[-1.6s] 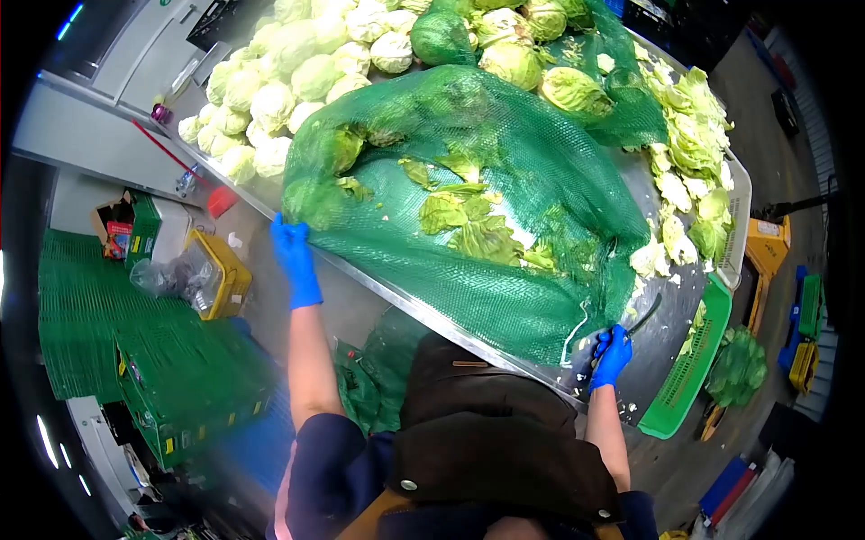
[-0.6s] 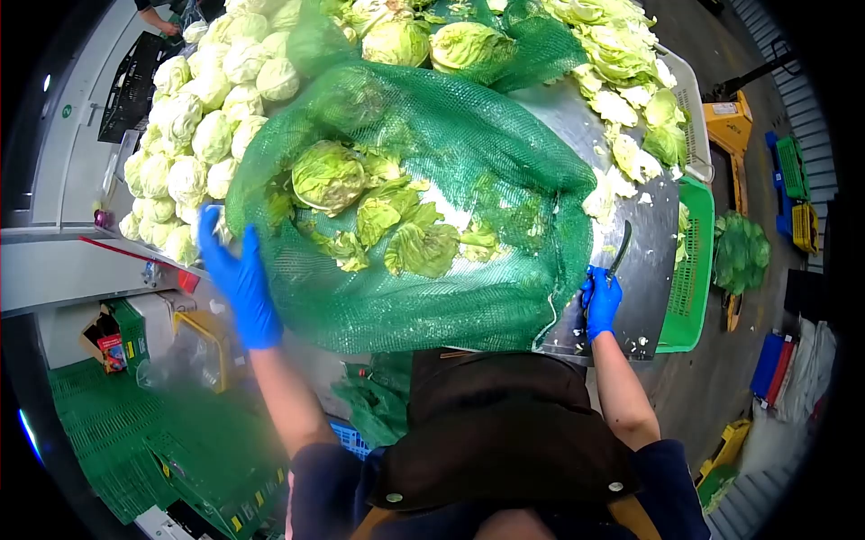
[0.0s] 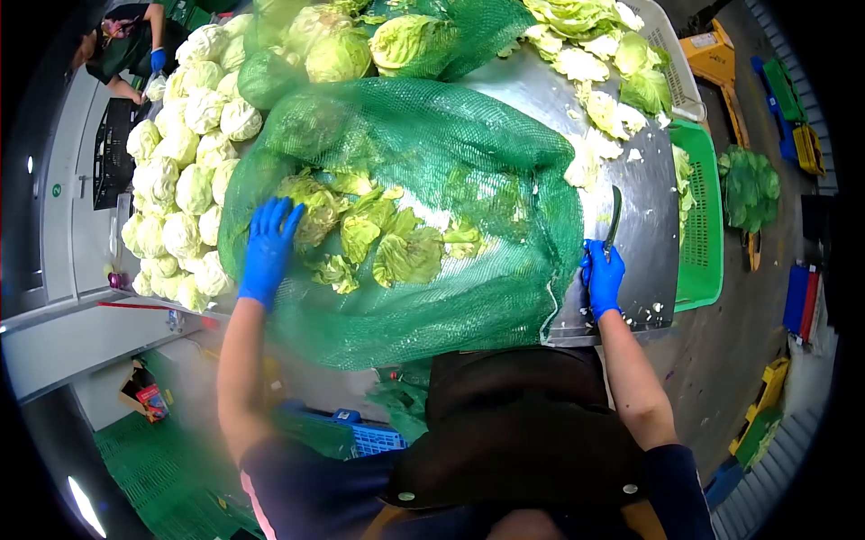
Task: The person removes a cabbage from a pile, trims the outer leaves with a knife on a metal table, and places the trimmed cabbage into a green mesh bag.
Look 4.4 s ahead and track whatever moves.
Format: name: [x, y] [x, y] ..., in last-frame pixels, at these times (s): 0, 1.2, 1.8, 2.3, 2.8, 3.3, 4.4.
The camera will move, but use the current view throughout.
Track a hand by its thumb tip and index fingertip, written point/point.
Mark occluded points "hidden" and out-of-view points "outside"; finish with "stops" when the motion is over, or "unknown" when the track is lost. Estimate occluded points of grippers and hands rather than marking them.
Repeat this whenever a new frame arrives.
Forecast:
curved knife: [612, 232] [590, 205] [671, 273] [655, 261] [667, 252] [694, 242] hidden
cabbage head: [308, 211] [451, 238] [632, 256] [641, 256] [626, 260] [651, 249] [628, 280]
loose outer cabbage leaves: hidden hidden hidden hidden hidden [675, 308] [695, 297]
left hand: [283, 239]/[300, 204] [485, 280]/[444, 203] [654, 285]/[644, 220] [658, 284]/[650, 223] [644, 289]/[629, 222] [667, 291]/[646, 223] [637, 313]/[638, 243]
right hand: [592, 243]/[587, 246] [583, 231]/[576, 224] [671, 291]/[671, 280] [660, 283]/[659, 276] [667, 280]/[657, 270] [687, 269]/[679, 254] [684, 266]/[694, 239]

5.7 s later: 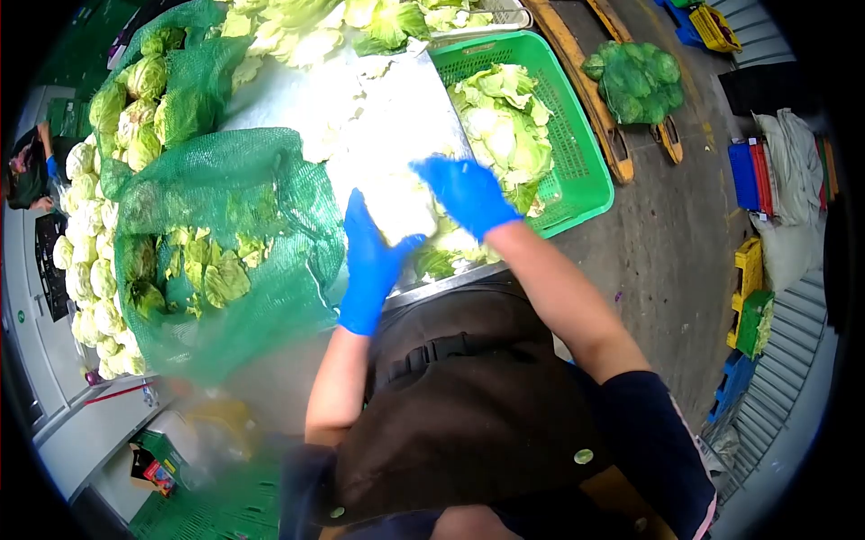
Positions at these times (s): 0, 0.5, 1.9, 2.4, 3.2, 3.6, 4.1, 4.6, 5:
cabbage head: [399, 205] [375, 239] [395, 201] [401, 202] [423, 207] [414, 231] [400, 188] [421, 179] [404, 218]
loose outer cabbage leaves: [453, 250] [453, 250] [444, 186] [454, 112] stops
left hand: [418, 236]/[355, 193] [395, 269]/[338, 238] [415, 231]/[354, 186] [426, 238]/[359, 172] [447, 236]/[391, 185] [415, 268]/[388, 209] [432, 214]/[362, 178] [444, 214]/[388, 168] [419, 252]/[368, 201]
right hand: [415, 184]/[420, 156] [419, 187]/[432, 163] [431, 161]/[437, 151] [420, 200]/[425, 149] [437, 149]/[450, 143] [444, 160]/[454, 133] [426, 183]/[445, 174] [444, 157]/[456, 150] [449, 162]/[459, 161]

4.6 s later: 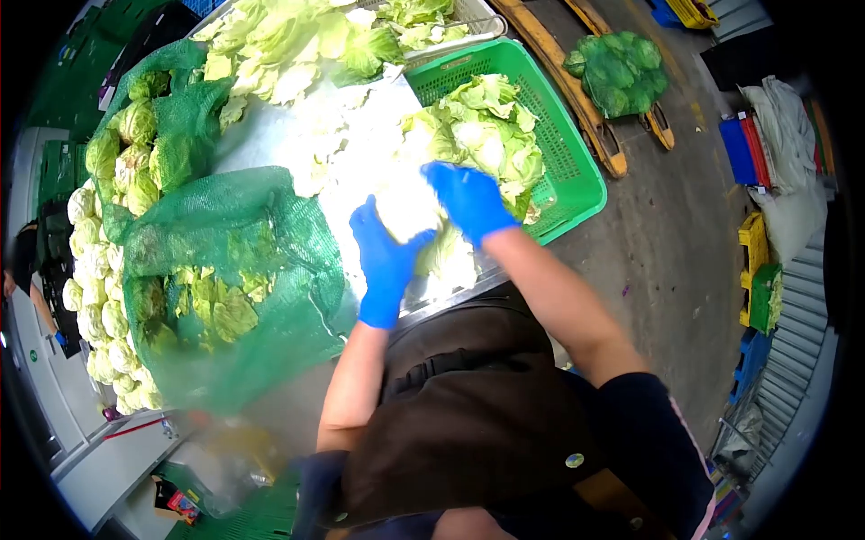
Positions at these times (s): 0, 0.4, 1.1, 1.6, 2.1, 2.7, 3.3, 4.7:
curved knife: hidden hidden [444, 181] [419, 210] [391, 206] hidden hidden hidden
cabbage head: [407, 207] [395, 245] [368, 241] [392, 231] [384, 204] [386, 242] [370, 240] [384, 246]
left hand: [433, 237]/[374, 199] [413, 276]/[359, 232] [379, 268]/[340, 226] [418, 259]/[357, 226] [418, 227]/[354, 189] [410, 273]/[350, 232] [391, 270]/[338, 223] [411, 265]/[352, 231]
right hand: [428, 181]/[440, 172] [433, 185]/[444, 182] [455, 212]/[463, 190] [410, 230]/[421, 203] [413, 218]/[411, 183] [395, 177]/[409, 164] [443, 216]/[442, 211] [394, 222]/[414, 218]

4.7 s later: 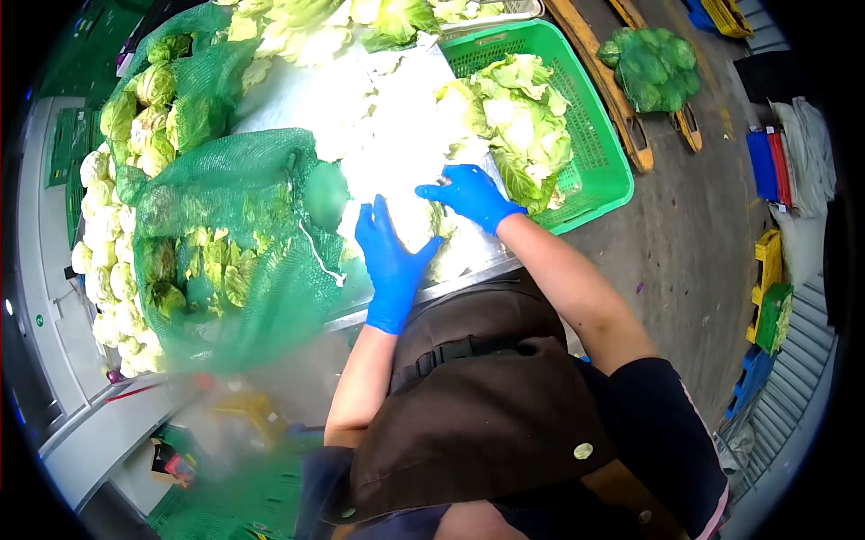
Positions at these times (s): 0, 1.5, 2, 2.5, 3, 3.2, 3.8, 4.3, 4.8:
curved knife: hidden [446, 144] [457, 156] [467, 167] [530, 87] [462, 216] [415, 163] [422, 197] [403, 140]
cabbage head: [408, 216] [379, 247] [397, 230] [398, 220] [431, 238] [426, 251] [390, 233] [382, 245] [343, 234]
left hand: [435, 238]/[377, 198] [342, 234]/[392, 205] [345, 227]/[384, 201] [366, 224]/[371, 200] [390, 226]/[416, 208] [384, 243]/[402, 225] [317, 248]/[378, 224] [333, 260]/[349, 234] [290, 263]/[332, 220]
right hand: [421, 192]/[441, 190] [444, 204]/[440, 193] [481, 185]/[485, 143] [456, 227]/[461, 223] [516, 132]/[512, 123] [448, 234]/[432, 202] [421, 224]/[406, 176] [426, 212]/[427, 239] [408, 171]/[399, 176]

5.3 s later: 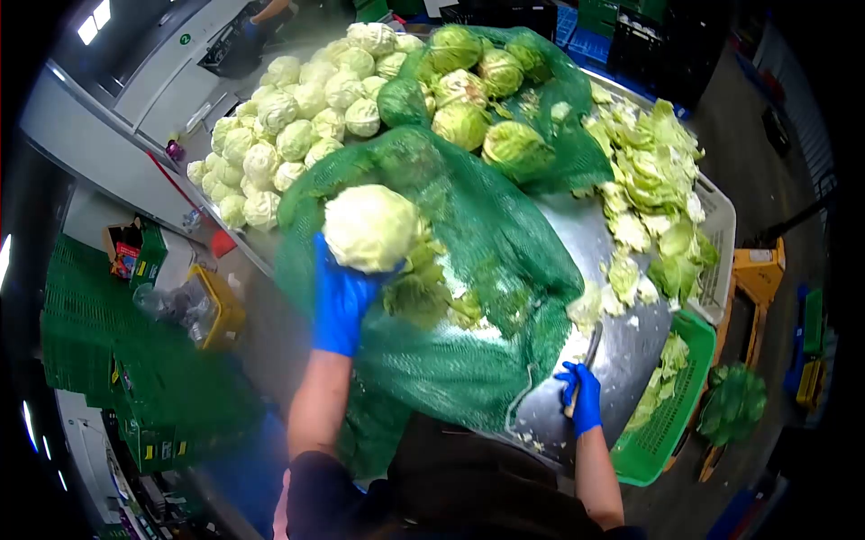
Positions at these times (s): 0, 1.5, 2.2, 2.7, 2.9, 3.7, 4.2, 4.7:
curved knife: [591, 354] [600, 361] [598, 361] [599, 358] [599, 358] [419, 295] [534, 321] [633, 411]
cabbage head: hidden [408, 158] [404, 185] [392, 228] [387, 244] [366, 297] [462, 322] [602, 391]
left hand: [315, 232]/[355, 213] [402, 155]/[402, 142] [385, 124]/[390, 141] [377, 207]/[372, 183] [379, 243]/[368, 212] [339, 283]/[340, 275] [432, 339]/[406, 292] [596, 410]/[595, 357]
right hand: [580, 365]/[565, 367] [581, 366]/[568, 368] [578, 366]/[568, 368] [578, 363]/[568, 365] [580, 363]/[568, 366] [405, 313]/[402, 325] [500, 352]/[504, 366] [620, 419]/[624, 418]

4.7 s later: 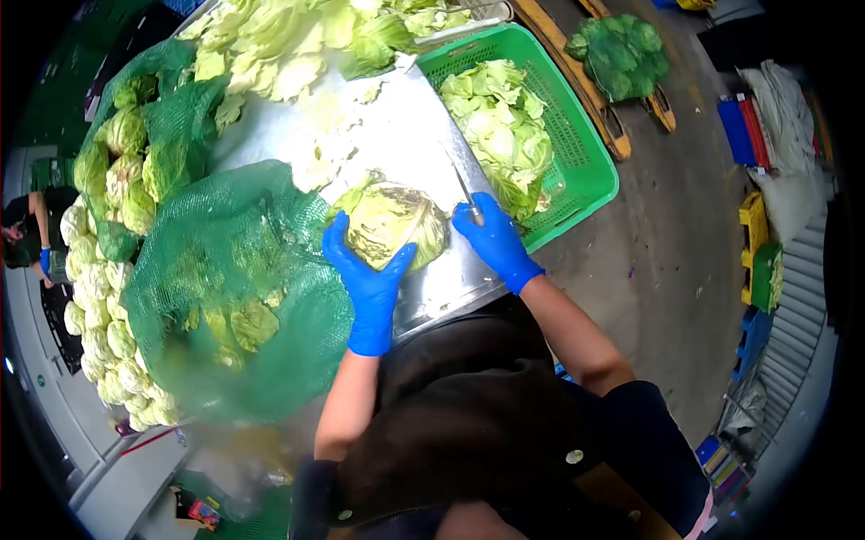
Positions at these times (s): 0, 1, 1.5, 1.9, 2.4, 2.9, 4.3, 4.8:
curved knife: [465, 192] [438, 201] [424, 207] hidden hidden hidden [398, 221] hidden
cabbage head: [393, 227] [392, 202] [384, 219] [422, 226] [406, 222] [414, 242] [385, 219] [410, 236]
left hand: [409, 248]/[341, 219] [394, 186]/[339, 171] [386, 230]/[331, 200] [417, 268]/[348, 221] [406, 250]/[353, 230] [410, 250]/[364, 223] [400, 228]/[346, 200] [420, 243]/[355, 203]
right hand: [457, 216]/[468, 205] [441, 220]/[445, 215] [434, 221]/[429, 207] [478, 248]/[484, 205] [453, 210]/[458, 170] [459, 239]/[468, 201] [429, 235]/[425, 187] [417, 160]/[438, 158]

